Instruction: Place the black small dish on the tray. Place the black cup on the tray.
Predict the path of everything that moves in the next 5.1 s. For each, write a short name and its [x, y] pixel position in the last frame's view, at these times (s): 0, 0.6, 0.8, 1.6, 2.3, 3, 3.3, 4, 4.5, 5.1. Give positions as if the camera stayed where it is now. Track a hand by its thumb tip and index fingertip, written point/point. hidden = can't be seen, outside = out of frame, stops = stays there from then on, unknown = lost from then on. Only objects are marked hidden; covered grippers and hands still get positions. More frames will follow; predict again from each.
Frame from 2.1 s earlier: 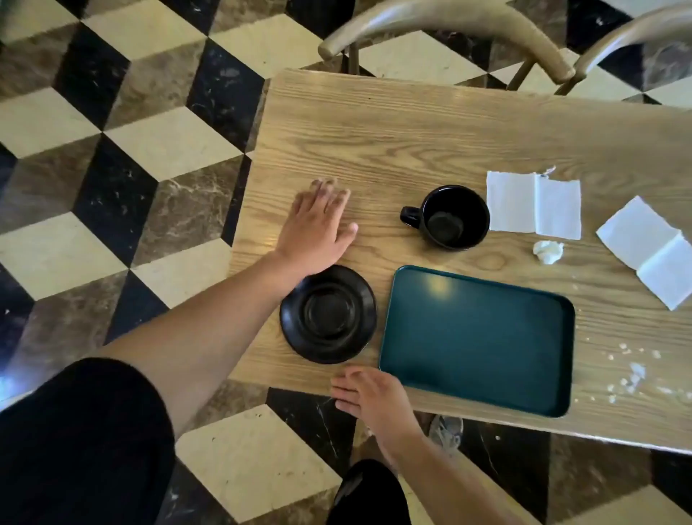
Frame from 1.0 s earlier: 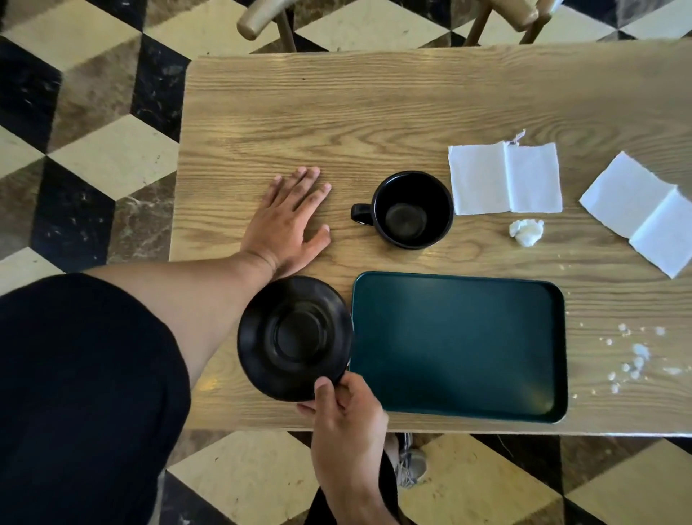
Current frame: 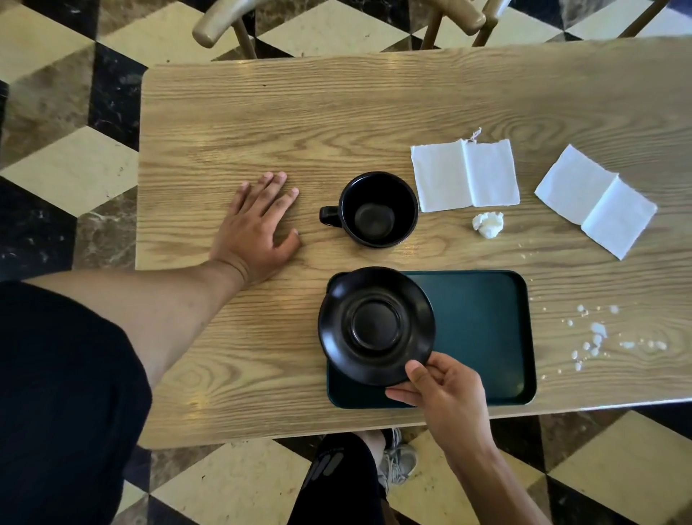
black saucer: [376, 325] [380, 341] [379, 346] [378, 352] stops
black cup: [377, 210] [377, 210] [377, 210] [377, 210] [377, 210] [433, 235] [479, 274] [464, 296] stops
right hand: [413, 364]/[402, 362] [421, 374]/[416, 383] [426, 371]/[422, 393] [441, 348]/[424, 317] [413, 226]/[401, 191] [467, 266]/[461, 226] [508, 305]/[506, 266] [495, 325]/[491, 286] [494, 311]/[487, 284] [528, 255]/[513, 252]

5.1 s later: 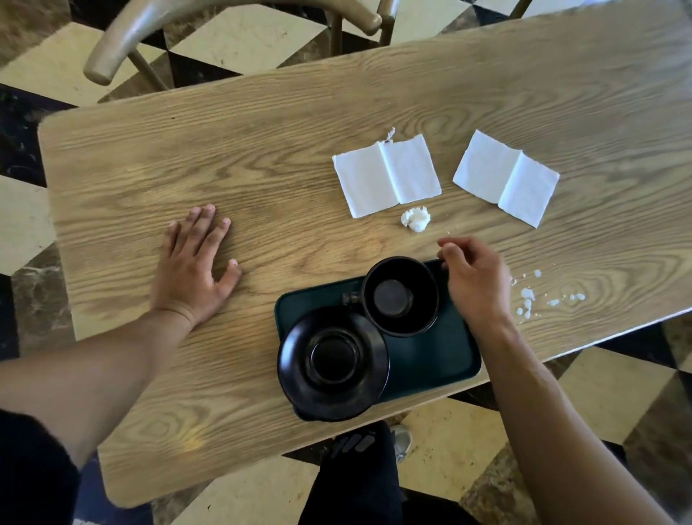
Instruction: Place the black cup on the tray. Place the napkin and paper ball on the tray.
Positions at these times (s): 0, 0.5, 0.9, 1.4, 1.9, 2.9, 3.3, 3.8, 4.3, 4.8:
white napkin with torn edge: [387, 174] [387, 174] [384, 173] [442, 151] [539, 319] [465, 345] stops
white napkin: [506, 178] [506, 178] [506, 178] [506, 178] [506, 178] [506, 178] [506, 178] [506, 178] [509, 177] [513, 203]
left hand: [234, 259]/[220, 220] [235, 260]/[221, 221] [234, 260]/[221, 222] [251, 243]/[225, 222] [385, 221]/[381, 174] [378, 215]/[382, 177] stops
right hand: [451, 245]/[438, 244] [405, 189]/[408, 193] [402, 190]/[406, 197] [467, 178]/[475, 181] [543, 323]/[528, 312] [463, 345]/[471, 319] [440, 359]/[456, 337] [513, 228]/[509, 228] [508, 190]/[506, 197] [526, 225]/[537, 224]

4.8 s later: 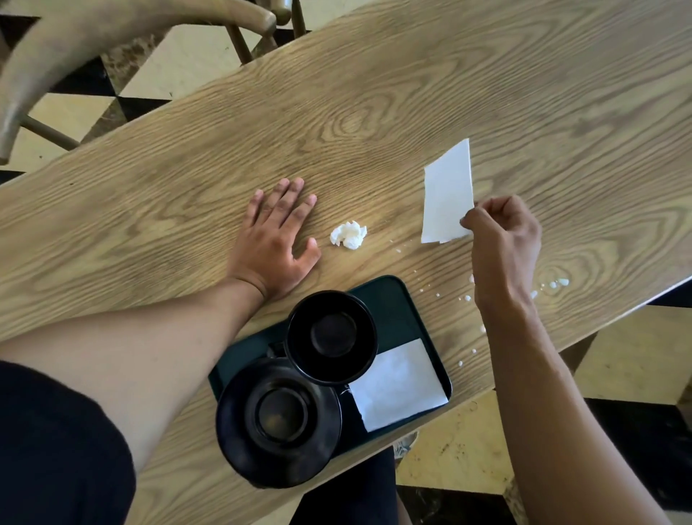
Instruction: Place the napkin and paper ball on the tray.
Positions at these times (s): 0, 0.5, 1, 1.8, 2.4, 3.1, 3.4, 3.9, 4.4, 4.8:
white napkin: [448, 195] [435, 199] [436, 364] [389, 390] [396, 386] stops
crumpled white paper ball: [348, 235] [348, 235] [348, 235] [348, 235] [348, 235] [348, 235] [348, 235] [376, 271] [393, 320] [393, 320]
right hand: [466, 219]/[476, 217] [475, 205]/[491, 208] [444, 365]/[437, 334] [395, 374]/[400, 370] [435, 369]/[430, 356] [427, 307]/[425, 303] [361, 239]/[360, 218] [380, 289]/[381, 265] [392, 332]/[389, 311] [393, 327]/[389, 302]

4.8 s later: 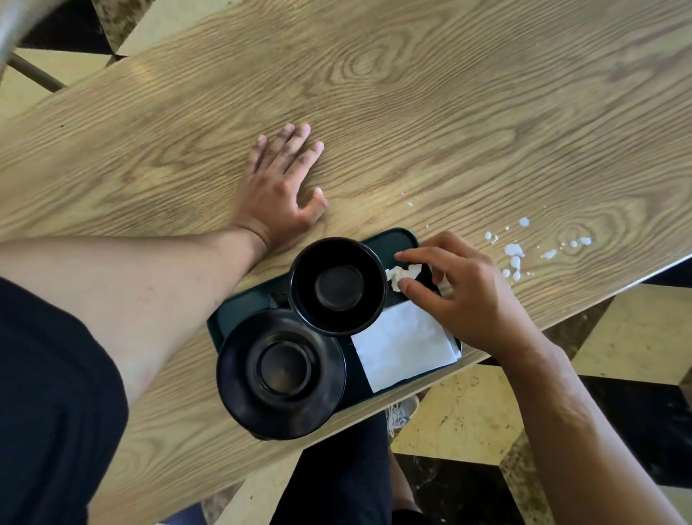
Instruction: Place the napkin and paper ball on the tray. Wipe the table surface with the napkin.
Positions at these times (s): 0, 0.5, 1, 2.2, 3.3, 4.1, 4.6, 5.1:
white napkin: [404, 344] [404, 344] [404, 344] [399, 344] [479, 178] [385, 143] [431, 155] [474, 204]
right hand: [404, 283]/[400, 257] [428, 280]/[425, 263] [435, 311]/[436, 304] [425, 310]/[430, 299] [523, 166]/[525, 155] [381, 155]/[374, 154] [427, 167]/[418, 163] [473, 205]/[457, 209]

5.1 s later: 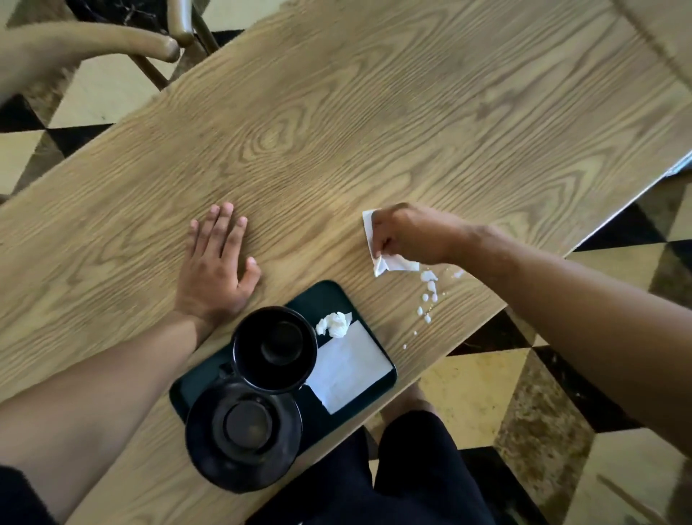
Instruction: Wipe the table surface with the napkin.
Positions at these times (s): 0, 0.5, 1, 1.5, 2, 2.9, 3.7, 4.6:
white napkin: [384, 247] [472, 190] [440, 209] [438, 247] [425, 275] [423, 282] [451, 291] [466, 253]
left hand: [248, 257]/[236, 219] [374, 198]/[363, 161] [368, 190]/[367, 157] stops
right hand: [387, 244]/[375, 249] [484, 185]/[484, 182] [459, 204]/[451, 197] [449, 247]/[441, 246] [437, 256]/[424, 257] [436, 275]/[426, 270] [465, 288]/[453, 281] [460, 256]/[453, 241]

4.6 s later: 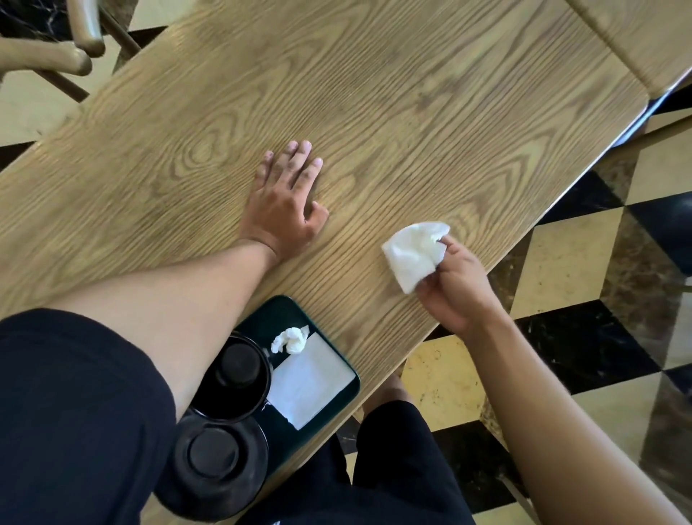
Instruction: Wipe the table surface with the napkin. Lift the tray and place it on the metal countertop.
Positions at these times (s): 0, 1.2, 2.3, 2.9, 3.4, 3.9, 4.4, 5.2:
white napkin: [415, 253] [397, 296] [361, 338] [355, 359] [329, 258] [267, 322] [273, 319] [273, 319]
left hand: [312, 201]/[309, 159] [312, 200]/[310, 159] [313, 200]/[312, 161] [314, 202]/[311, 163] [282, 225]/[275, 187] [147, 325]/[132, 292] [130, 464]/[95, 439] outside
right hand: [409, 257]/[400, 243] [411, 298]/[413, 288] [368, 340]/[375, 339] [366, 368]/[365, 367] [328, 268]/[332, 263] [280, 317]/[266, 312] [350, 327]/[333, 298] [382, 399]/[390, 396]

